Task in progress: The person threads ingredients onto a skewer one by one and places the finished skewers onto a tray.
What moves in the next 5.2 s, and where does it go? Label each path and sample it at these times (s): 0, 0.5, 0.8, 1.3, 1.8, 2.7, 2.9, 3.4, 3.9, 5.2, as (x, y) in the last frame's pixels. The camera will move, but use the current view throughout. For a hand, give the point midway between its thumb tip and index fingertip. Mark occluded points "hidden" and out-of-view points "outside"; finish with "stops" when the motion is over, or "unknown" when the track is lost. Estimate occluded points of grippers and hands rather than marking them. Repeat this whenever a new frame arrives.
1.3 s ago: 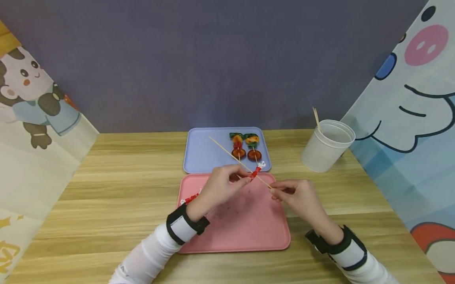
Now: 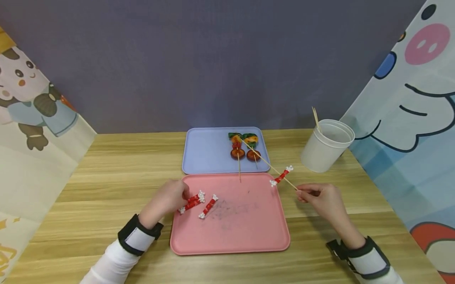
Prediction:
bamboo skewer: (270, 165) (270, 165) (268, 165) (250, 167) (242, 167) (242, 161) (242, 162) (242, 162) (243, 163) (244, 165)
red toy rib with white ends: (282, 176) (281, 176) (278, 176) (260, 176) (257, 178) (258, 174) (257, 175) stops
red toy rib with white ends: (194, 198) (194, 198) (195, 191) (196, 164) (197, 147) (200, 131) (200, 131) (204, 132) (208, 135) (246, 166)
left hand: (187, 203) (188, 202) (189, 193) (192, 167) (193, 151) (196, 134) (196, 135) (199, 137) (204, 141) (245, 173)
right hand: (300, 192) (300, 193) (298, 191) (283, 191) (278, 192) (280, 189) (279, 190) (279, 190) (279, 190) (276, 193)

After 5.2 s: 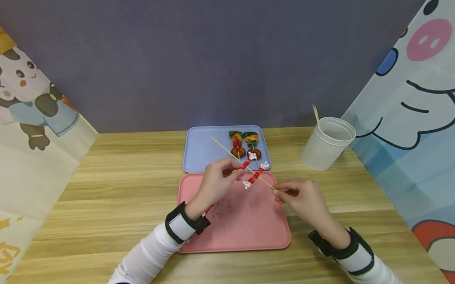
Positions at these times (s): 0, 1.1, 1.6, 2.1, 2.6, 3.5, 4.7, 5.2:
bamboo skewer: (244, 164) (259, 164) (273, 160) (279, 159) (278, 160) (261, 159) (244, 156) (245, 157)
red toy rib with white ends: (256, 175) (271, 174) (286, 171) (291, 169) (290, 169) (274, 168) (262, 168) (262, 168)
red toy rib with white ends: (246, 164) (262, 167) (278, 163) (283, 162) (283, 162) (266, 161) (252, 161) (252, 161)
red toy rib with white ends: (194, 203) (194, 203) (194, 203) (195, 203) (195, 203) (199, 162) (202, 127) (203, 129)
left hand: (245, 172) (212, 184) (190, 204) (189, 206) (190, 207) (195, 167) (199, 133) (200, 134)
right hand: (276, 192) (292, 189) (307, 186) (311, 184) (310, 184) (296, 183) (285, 182) (285, 182)

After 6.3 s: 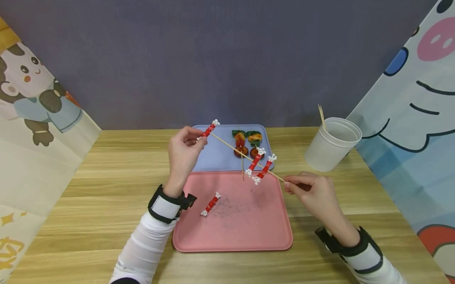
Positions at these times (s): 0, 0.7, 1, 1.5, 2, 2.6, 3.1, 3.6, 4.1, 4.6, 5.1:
bamboo skewer: (248, 159) (250, 160) (249, 160) (250, 161) (250, 162) (261, 159) (272, 159) (282, 158) (289, 160) stops
red toy rib with white ends: (265, 169) (265, 171) (263, 172) (264, 172) (263, 171) (272, 169) (284, 168) (293, 167) (301, 169) stops
red toy rib with white ends: (255, 162) (255, 164) (255, 164) (254, 164) (254, 164) (263, 162) (276, 161) (285, 161) (293, 162) stops
red toy rib with white ends: (209, 130) (214, 134) (227, 144) (242, 153) (246, 159) (256, 157) (268, 157) (278, 156) (286, 158) stops
left hand: (205, 136) (212, 140) (225, 148) (239, 160) (245, 165) (238, 172) (220, 183) (214, 192) (210, 212) (213, 210) (212, 209)
right hand: (288, 184) (287, 185) (286, 186) (286, 187) (284, 187) (294, 184) (304, 184) (314, 182) (321, 184) stops

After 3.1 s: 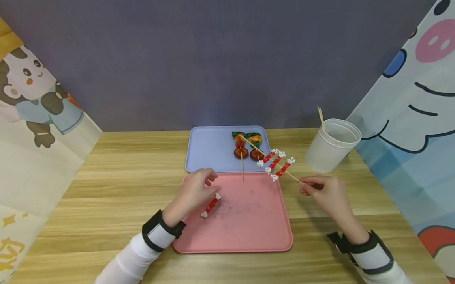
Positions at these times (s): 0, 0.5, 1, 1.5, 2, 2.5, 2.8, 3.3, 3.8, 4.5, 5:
bamboo skewer: (272, 160) (281, 159) (289, 161) (292, 162) (292, 162) (278, 164) (267, 165) (253, 165) stops
red toy rib with white ends: (283, 169) (293, 168) (300, 171) (302, 171) (302, 171) (290, 175) (282, 176) (271, 177) (267, 177) stops
red toy rib with white ends: (275, 162) (284, 162) (292, 163) (294, 164) (295, 164) (282, 167) (273, 168) (261, 169) (257, 170) stops
red toy rib with white ends: (267, 158) (277, 157) (285, 159) (287, 159) (288, 159) (275, 163) (264, 164) (251, 165) (247, 166) stops
red toy rib with white ends: (211, 206) (211, 206) (211, 205) (212, 205) (212, 206) (211, 187) (210, 166) (203, 142) (209, 138) stops
left hand: (219, 184) (214, 193) (210, 213) (212, 211) (212, 210) (207, 192) (203, 171) (200, 148) (206, 144) stops
right hand: (303, 185) (313, 183) (320, 185) (322, 185) (323, 185) (311, 189) (303, 191) (293, 192) stops

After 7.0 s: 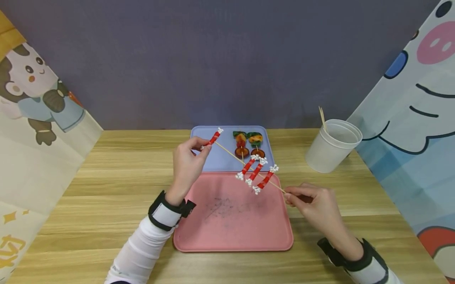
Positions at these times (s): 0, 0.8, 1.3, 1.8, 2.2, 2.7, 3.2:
bamboo skewer: (251, 168) (250, 167) (249, 167) (248, 167) (247, 168) (242, 165) (231, 151)
red toy rib with white ends: (266, 180) (265, 179) (266, 180) (263, 180) (262, 181) (250, 179) (233, 159)
red toy rib with white ends: (256, 171) (256, 171) (256, 171) (254, 172) (253, 173) (244, 169) (233, 151)
red toy rib with white ends: (247, 167) (247, 167) (246, 167) (245, 167) (244, 167) (239, 161) (230, 144)
red toy rib with white ends: (213, 139) (225, 147) (226, 148) (235, 155) (238, 159) (235, 152) (229, 137)
left hand: (212, 144) (223, 153) (225, 156) (233, 164) (235, 166) (229, 154) (190, 152)
right hand: (288, 196) (288, 196) (287, 196) (285, 197) (282, 199) (263, 203) (237, 180)

